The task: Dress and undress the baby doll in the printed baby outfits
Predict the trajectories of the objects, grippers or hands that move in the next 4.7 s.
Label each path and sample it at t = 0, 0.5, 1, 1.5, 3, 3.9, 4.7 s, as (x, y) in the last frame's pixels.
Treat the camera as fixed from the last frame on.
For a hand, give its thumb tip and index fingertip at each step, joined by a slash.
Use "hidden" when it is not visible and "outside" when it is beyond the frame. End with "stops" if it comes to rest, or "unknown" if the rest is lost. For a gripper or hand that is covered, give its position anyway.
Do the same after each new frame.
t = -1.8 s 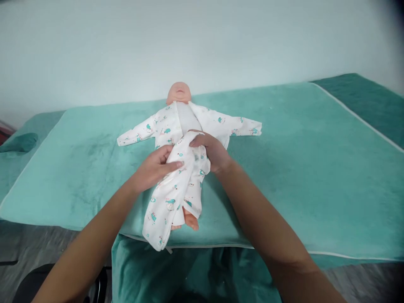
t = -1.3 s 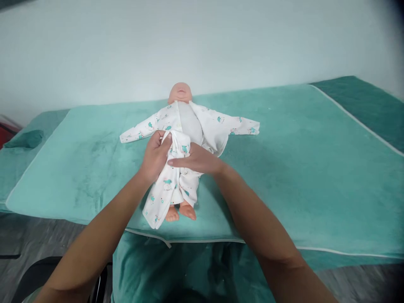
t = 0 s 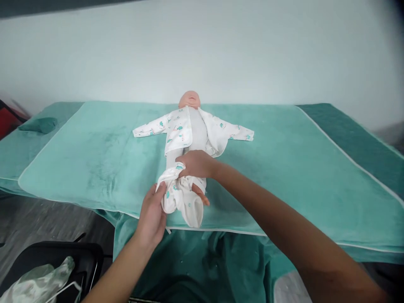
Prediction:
white printed baby pants: (182, 194) (181, 198) (183, 183) (172, 184) (177, 179) (178, 173) (181, 171)
left hand: (169, 180)/(173, 179) (167, 195)/(169, 197) (158, 176)/(164, 182) (158, 148)/(158, 161) (165, 157)/(161, 154) (163, 168)/(161, 177) (171, 144)/(170, 136)
right hand: (178, 175)/(182, 171) (181, 177)/(180, 173) (177, 170)/(177, 169) (178, 186)/(177, 174) (180, 169)/(177, 167) (182, 158)/(183, 158) (195, 148)/(200, 143)

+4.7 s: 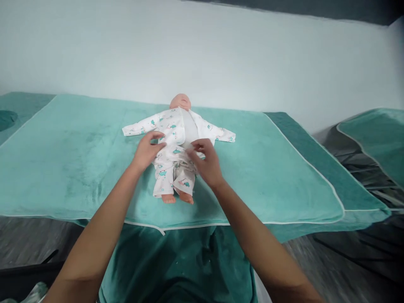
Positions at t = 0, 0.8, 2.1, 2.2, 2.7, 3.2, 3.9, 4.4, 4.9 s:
white printed baby pants: (174, 172) (175, 173) (173, 173) (173, 173) (176, 173) (177, 165) (179, 162) (180, 159) (180, 163)
left hand: (165, 145)/(163, 137) (136, 145)/(132, 141) (142, 134)/(137, 125) (140, 135)/(138, 128) (159, 165)/(160, 161) (161, 143)/(158, 142) (167, 126)/(163, 129) (164, 120)/(162, 125) (167, 139)/(169, 131)
right hand: (190, 149)/(194, 144) (209, 145)/(205, 143) (196, 166)/(199, 166) (194, 167)/(197, 165) (198, 163)/(202, 162) (201, 153)/(195, 143) (199, 124)/(195, 126) (195, 117)/(195, 124) (196, 127)/(198, 129)

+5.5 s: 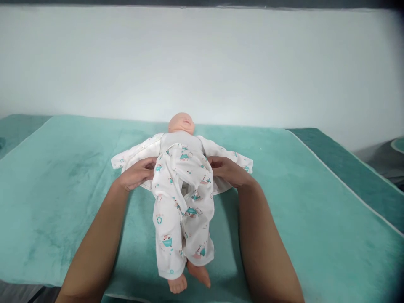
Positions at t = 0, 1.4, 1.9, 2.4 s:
white printed baby pants: (183, 204) (179, 197) (181, 193) (181, 191)
left hand: (157, 176)/(164, 166) (157, 155)/(158, 153) (159, 145)/(159, 145) (159, 144)/(159, 148)
right hand: (203, 172)/(205, 171) (197, 152)/(198, 152) (200, 141)/(206, 149) (194, 143)/(198, 147)

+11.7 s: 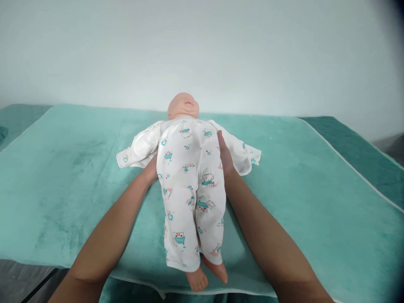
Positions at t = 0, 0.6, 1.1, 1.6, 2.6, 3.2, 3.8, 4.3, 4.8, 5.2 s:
white printed baby pants: (192, 188) (195, 193) (189, 182) (185, 182) (186, 193) (187, 199) (188, 197) (189, 200) (181, 186) (182, 186)
right hand: (218, 130)/(192, 137) (210, 130)/(200, 131) (215, 130)/(195, 136) (209, 183)/(203, 175) (191, 261)/(183, 254) (217, 286)/(211, 277) (223, 273)/(219, 281) (232, 290)/(222, 283) (205, 180)/(198, 179) (204, 180)/(200, 176)

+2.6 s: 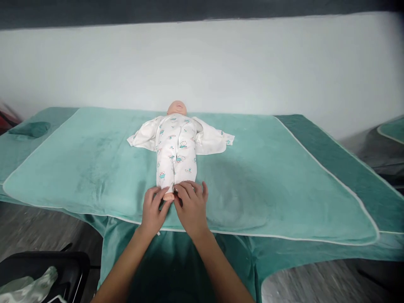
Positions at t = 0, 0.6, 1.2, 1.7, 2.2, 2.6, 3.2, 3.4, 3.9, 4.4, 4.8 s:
left hand: (169, 199)/(169, 187) (163, 204)/(162, 194) (180, 192)/(184, 189) (176, 201)/(178, 202) (161, 156)/(164, 148) (164, 159)/(168, 154) (164, 160)/(167, 152) (165, 160)/(166, 149) (163, 156)/(162, 151) (160, 156)/(159, 155) (159, 168)/(159, 165)
right hand: (177, 194)/(172, 188) (191, 203)/(186, 194) (194, 196)/(192, 198) (201, 208)/(195, 203) (192, 155)/(187, 155) (192, 156)/(189, 154) (193, 152)/(190, 151) (192, 152)/(189, 150) (192, 160)/(186, 158) (190, 161)/(186, 161) (193, 161)/(192, 164)

